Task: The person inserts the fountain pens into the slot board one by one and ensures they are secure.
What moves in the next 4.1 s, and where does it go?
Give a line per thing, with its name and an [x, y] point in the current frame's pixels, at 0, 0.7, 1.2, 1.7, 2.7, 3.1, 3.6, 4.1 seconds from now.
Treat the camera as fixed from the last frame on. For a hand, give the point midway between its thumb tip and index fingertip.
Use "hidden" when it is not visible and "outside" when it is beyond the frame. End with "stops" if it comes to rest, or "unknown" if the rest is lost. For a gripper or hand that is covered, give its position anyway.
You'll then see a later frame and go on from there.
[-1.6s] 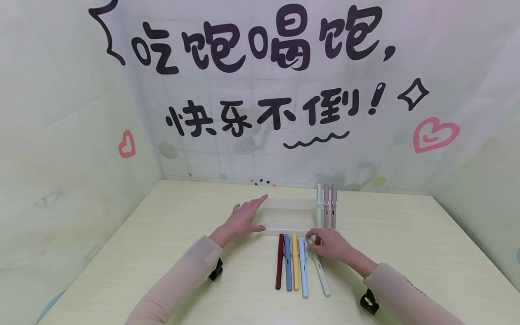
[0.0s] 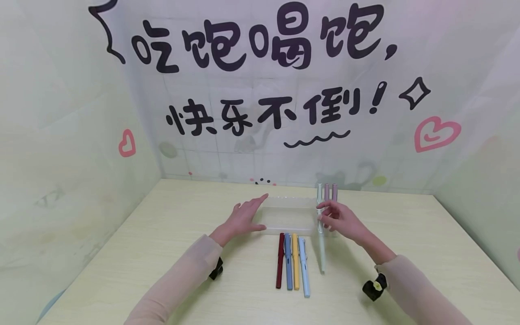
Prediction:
mint green fountain pen: [322, 243] [321, 218] [319, 206] [317, 203] [314, 206] stops
right hand: [310, 213] [312, 192] [313, 182] [313, 179] [307, 189] stops

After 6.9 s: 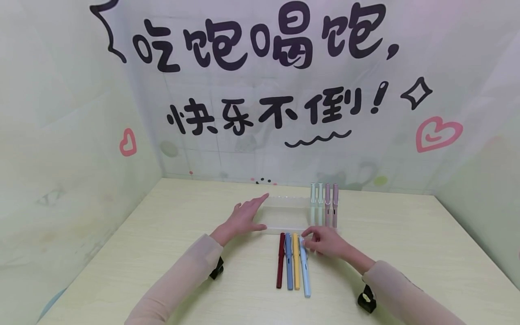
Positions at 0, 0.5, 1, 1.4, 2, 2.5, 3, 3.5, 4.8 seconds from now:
light blue fountain pen: [305, 266] [306, 267] [308, 268] [309, 269] [317, 266] [318, 257] [318, 240] [317, 216] [312, 200]
right hand: [295, 240] [293, 242] [294, 243] [295, 244] [300, 236] [300, 228] [304, 209] [306, 191] [305, 177]

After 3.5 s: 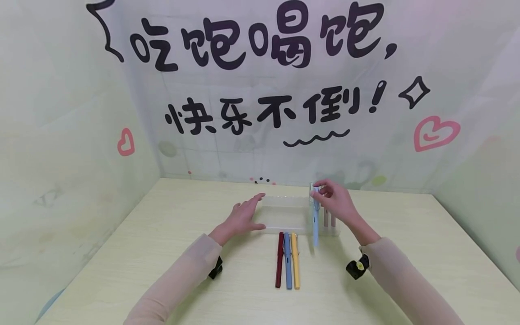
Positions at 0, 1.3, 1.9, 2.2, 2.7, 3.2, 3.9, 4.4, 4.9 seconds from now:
light blue fountain pen: [316, 216] [311, 200] [307, 202] stops
right hand: [305, 190] [303, 177] [298, 180] [296, 184] [294, 186] [294, 185] [293, 184] [294, 182] [302, 188]

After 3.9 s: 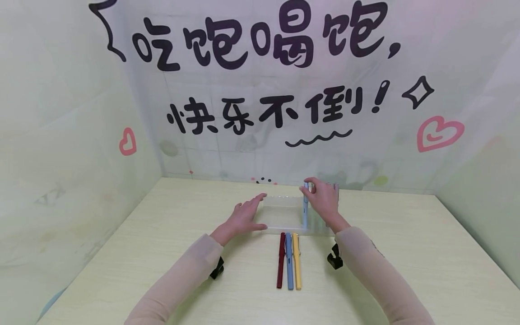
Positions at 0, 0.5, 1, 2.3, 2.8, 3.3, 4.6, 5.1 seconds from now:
yellow fountain pen: [297, 261] [297, 261] [297, 261] [297, 261] [297, 261] [301, 265] [310, 255] [309, 240]
right hand: [295, 184] [296, 182] [303, 188] [292, 237] [288, 239] [288, 244] [292, 226] [294, 211]

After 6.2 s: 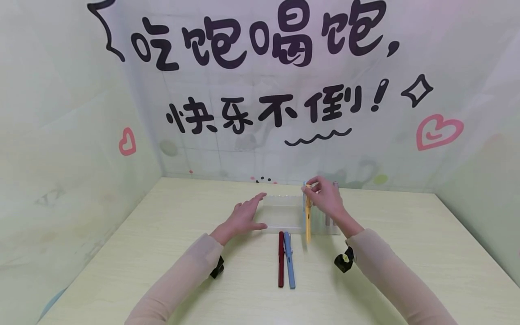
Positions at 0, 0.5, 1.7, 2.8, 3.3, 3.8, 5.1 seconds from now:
yellow fountain pen: [308, 214] [304, 204] [300, 202] stops

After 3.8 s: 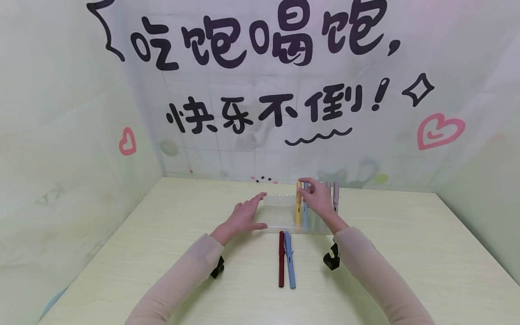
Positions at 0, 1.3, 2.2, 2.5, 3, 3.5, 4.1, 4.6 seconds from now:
slate blue fountain pen: [290, 260] [290, 260] [290, 260] [290, 260] [291, 262] [301, 266] [305, 258] [304, 245]
right hand: [291, 184] [292, 194] [286, 232] [281, 236] [280, 240] [282, 244] [286, 233] [288, 219]

